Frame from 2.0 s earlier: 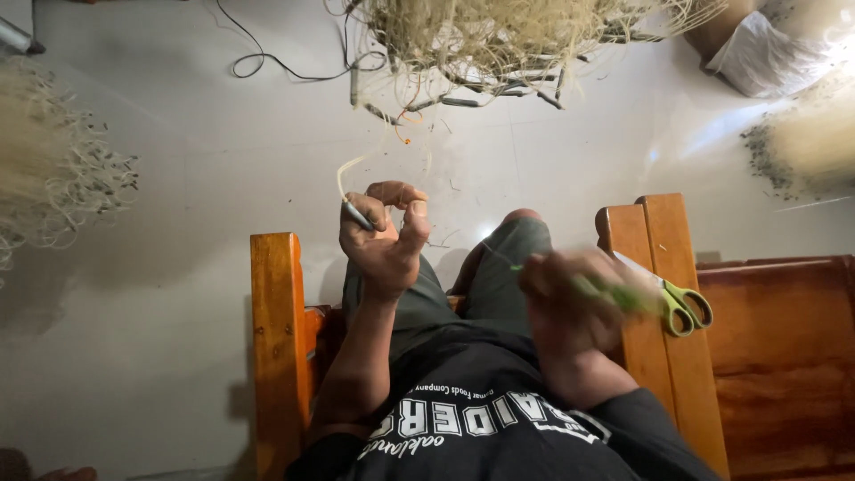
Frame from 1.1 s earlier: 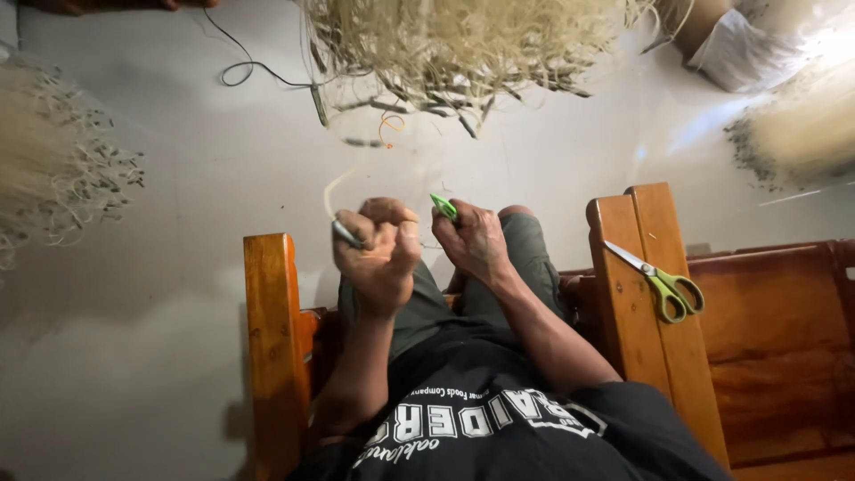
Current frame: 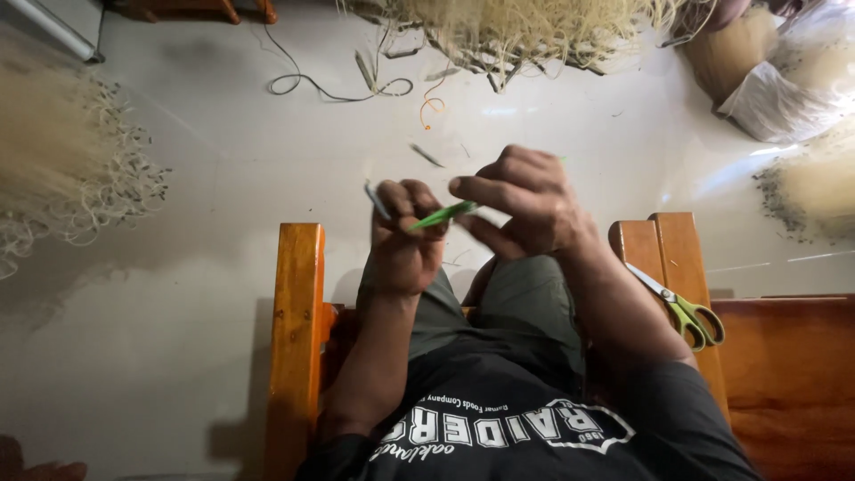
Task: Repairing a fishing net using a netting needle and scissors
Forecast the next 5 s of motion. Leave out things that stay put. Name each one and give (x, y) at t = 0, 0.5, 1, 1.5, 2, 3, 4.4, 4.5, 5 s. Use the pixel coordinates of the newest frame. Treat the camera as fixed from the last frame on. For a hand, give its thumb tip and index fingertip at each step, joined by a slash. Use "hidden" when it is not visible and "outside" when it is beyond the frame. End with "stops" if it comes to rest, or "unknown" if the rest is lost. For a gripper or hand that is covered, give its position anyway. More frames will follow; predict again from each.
green netting needle: (448, 214) (654, 327) (526, 335) (562, 325) (483, 176) (530, 234) (522, 192) (486, 184) (427, 161)
fishing net with metal sinkers: (514, 29) (525, 31) (525, 53) (524, 59) (518, 49) (535, 32) (529, 49) (526, 46) (513, 27)
left hand: (412, 223)/(404, 214) (429, 215)/(402, 198) (426, 193)/(390, 205) (418, 163)/(380, 195) (340, 204)/(366, 203) (398, 215)/(404, 209) (337, 195)/(330, 195) (338, 203)/(330, 202) (368, 217)/(348, 214)
right hand: (456, 217)/(456, 205) (701, 348)/(685, 344) (498, 334)/(488, 342) (520, 328)/(502, 329) (452, 184)/(444, 160) (512, 249)/(491, 241) (536, 211)/(498, 166) (506, 184)/(478, 160) (441, 160)/(437, 152)

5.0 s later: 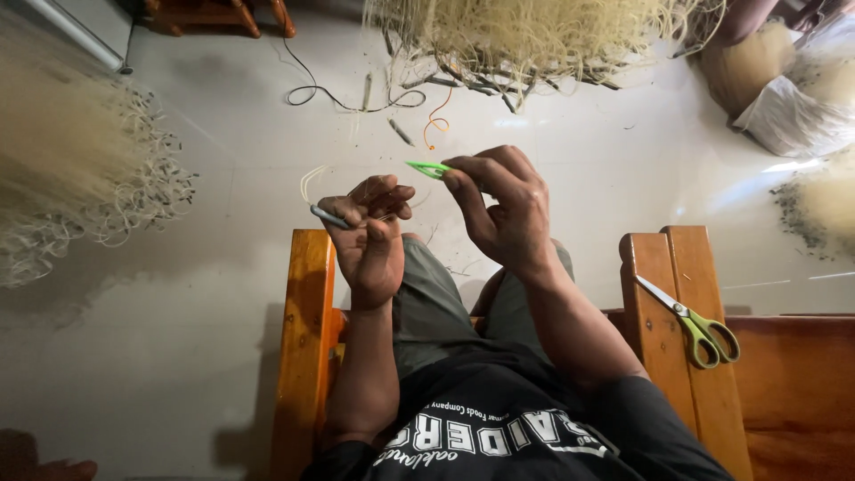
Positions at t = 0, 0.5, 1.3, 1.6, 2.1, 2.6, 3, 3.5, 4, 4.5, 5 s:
green netting needle: (436, 171) (492, 192) (511, 281) (443, 350) (437, 203) (472, 257) (550, 225) (454, 291) (434, 306) (466, 322) (485, 335)
fishing net with metal sinkers: (521, 43) (540, 24) (552, 44) (554, 52) (540, 56) (534, 48) (535, 47) (547, 61) (546, 75) (540, 80) (529, 61)
left hand: (378, 225)/(358, 222) (448, 189)/(425, 159) (338, 205)/(350, 202) (409, 211)/(365, 209) (393, 224)/(370, 218) (410, 207)/(396, 215) (377, 209)/(371, 213) (389, 224)/(384, 227) (396, 230)/(386, 234) (404, 209)/(366, 240) (403, 204)/(362, 225)
right hand: (450, 170)/(445, 163) (485, 180)/(474, 153) (498, 296)/(489, 281) (453, 391)/(425, 326) (453, 205)/(449, 190) (479, 248)/(465, 223) (520, 234)/(530, 202) (440, 287)/(432, 274) (422, 302)/(412, 291) (440, 314)/(429, 310) (470, 343)/(442, 315)

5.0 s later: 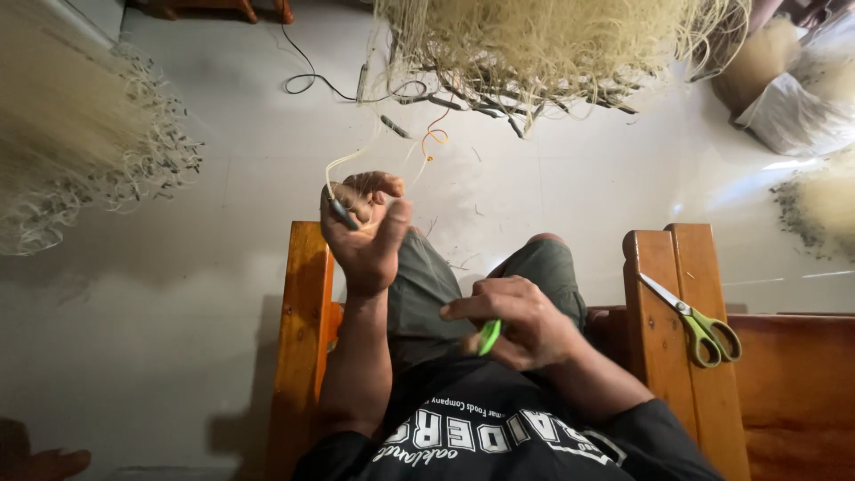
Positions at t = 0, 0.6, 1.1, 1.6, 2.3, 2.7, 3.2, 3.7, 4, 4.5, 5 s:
green netting needle: (489, 335) (486, 150) (430, 181) (610, 191) (510, 327) (481, 240) (464, 162) (772, 300) (601, 200) (519, 305) (502, 222)
fishing net with metal sinkers: (541, 53) (533, 24) (558, 18) (560, 42) (561, 61) (546, 50) (546, 22) (557, 10) (569, 25) (571, 42) (560, 46)
left hand: (406, 199)/(364, 220) (363, 174)/(359, 211) (406, 166)/(412, 182) (400, 165)/(399, 185) (441, 169)/(399, 203) (407, 165)/(399, 193) (412, 160)/(409, 187) (455, 153)/(442, 177) (445, 155)/(431, 181) (457, 153)/(414, 191) (429, 165)/(423, 193)
right hand: (474, 344)/(445, 314) (456, 157)/(455, 138) (429, 195)/(422, 172) (606, 213)/(601, 187) (484, 324)/(458, 317) (512, 249)/(491, 213) (470, 174)/(484, 138) (694, 301)/(688, 279) (586, 221)/(577, 196) (477, 287)/(470, 284) (514, 217)/(521, 195)

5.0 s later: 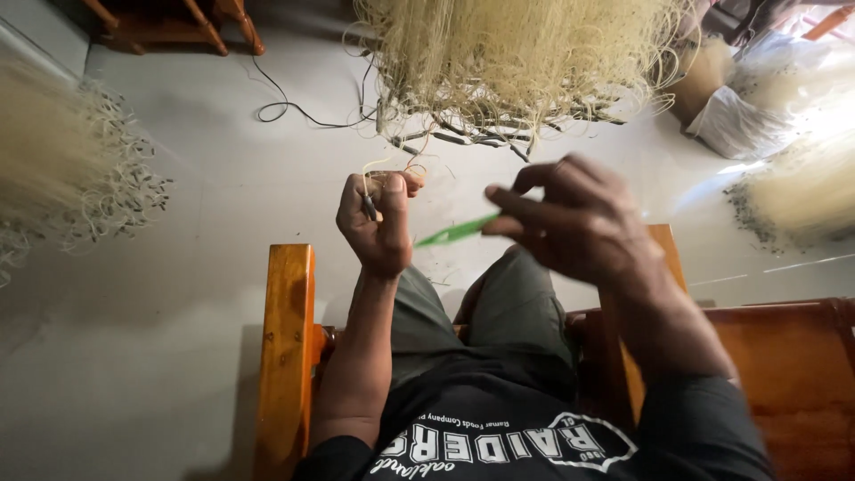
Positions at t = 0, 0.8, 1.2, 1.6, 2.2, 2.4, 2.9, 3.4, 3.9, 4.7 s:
green netting needle: (474, 227) (431, 210) (625, 242) (509, 236) (489, 313) (497, 263) (442, 278) (296, 282) (180, 259) (284, 272)
green-handled scissors: (664, 317) (664, 317) (664, 317) (664, 317) (664, 317) (664, 317) (664, 317) (664, 317) (664, 317) (603, 270)
fishing net with metal sinkers: (514, 67) (501, 44) (487, 42) (469, 61) (482, 68) (514, 75) (520, 99) (497, 87) (474, 90) (484, 97)
left hand: (403, 179)/(399, 207) (437, 190)/(419, 199) (423, 169)/(413, 192) (407, 164)/(385, 191) (425, 181)/(378, 211) (450, 260)/(417, 235) (468, 272)/(457, 276) (219, 228)/(265, 245) (61, 216)/(139, 236) (198, 241)/(248, 251)
right hand: (485, 222)/(489, 202) (446, 212)/(448, 180) (519, 250)/(517, 234) (488, 250)/(487, 229) (454, 297)/(447, 294) (493, 298)/(490, 241) (470, 300)/(470, 274) (684, 299)/(680, 274) (692, 344)/(707, 315) (614, 303)/(619, 263)

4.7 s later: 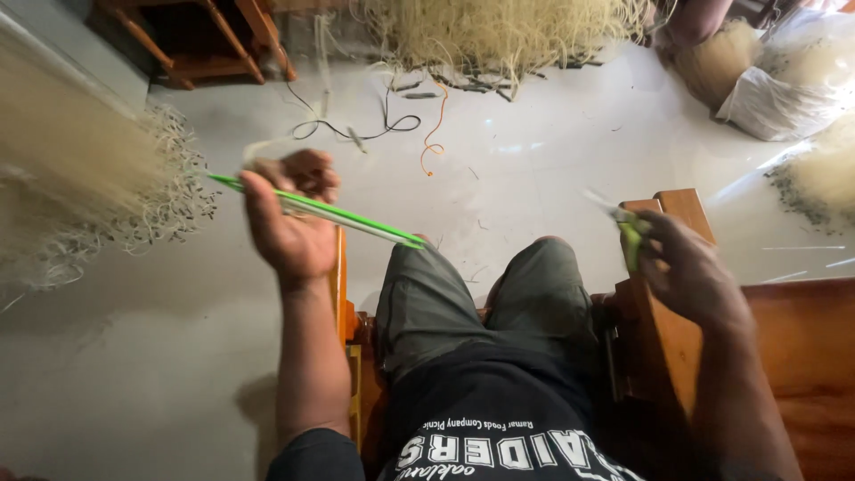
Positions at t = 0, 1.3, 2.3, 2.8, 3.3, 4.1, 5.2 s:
green netting needle: (318, 210) (411, 225) (377, 179) (540, 206) (628, 200) (822, 256) (678, 191)
green-handled scissors: (625, 224) (507, 175) (681, 260) (713, 267) stops
fishing net with metal sinkers: (488, 37) (508, 35) (497, 33) (497, 33) (502, 40) (518, 40) (499, 45)
left hand: (246, 175)/(287, 190) (377, 198)/(396, 208) (320, 156)/(342, 143) (517, 183)/(532, 178) (545, 188)/(575, 193) (375, 93)/(382, 76) (261, 131)/(183, 89)
right hand: (639, 257)/(641, 215) (533, 175)/(517, 144) (688, 266)/(690, 276) (556, 237)/(559, 204) (616, 212)/(577, 193) (827, 218)/(799, 194) (662, 157)/(635, 155)

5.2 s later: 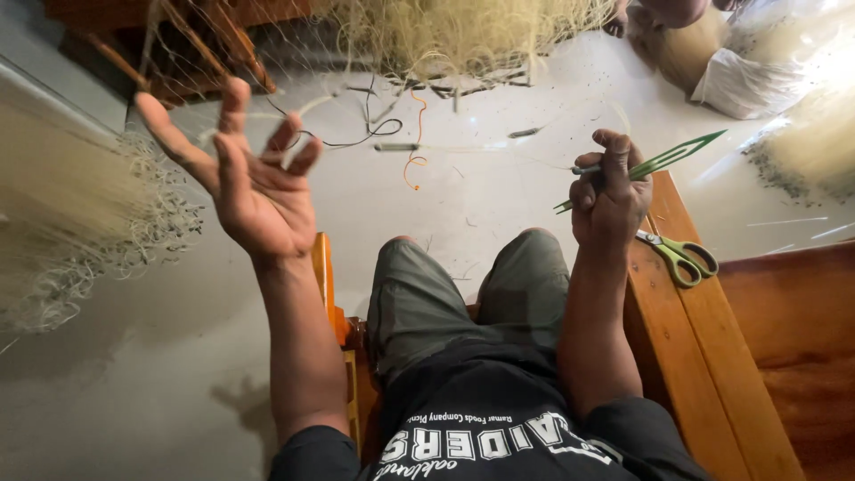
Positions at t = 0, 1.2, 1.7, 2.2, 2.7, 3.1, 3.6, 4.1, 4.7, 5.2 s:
green netting needle: (641, 170) (490, 195) (507, 205) (503, 207) (625, 195) (690, 248) (660, 254) (580, 274) (554, 251) (556, 250)
green-handled scissors: (669, 251) (669, 251) (669, 251) (669, 251) (669, 251) (661, 247) (641, 244) (528, 263) (473, 235) (464, 235)
fishing net with metal sinkers: (454, 40) (455, 51) (472, 53) (469, 56) (455, 57) (443, 60) (445, 59) (459, 58) (469, 64) (463, 70)
left hand: (223, 140)/(144, 105) (301, 177)/(327, 145) (410, 219)/(408, 215) (402, 221)/(389, 219) (375, 195)/(376, 188) (367, 200)/(371, 197) (411, 193)/(388, 196) (374, 196)/(354, 190) (403, 219)/(391, 214) (402, 227)/(392, 221)
right hand: (623, 138)/(598, 138) (435, 202)/(434, 200) (447, 208)/(446, 203) (457, 197)/(442, 202) (589, 198)/(596, 194) (685, 272)/(694, 261) (649, 276)/(663, 266) (553, 304)/(524, 258) (512, 282)/(486, 240) (517, 283)/(487, 246)

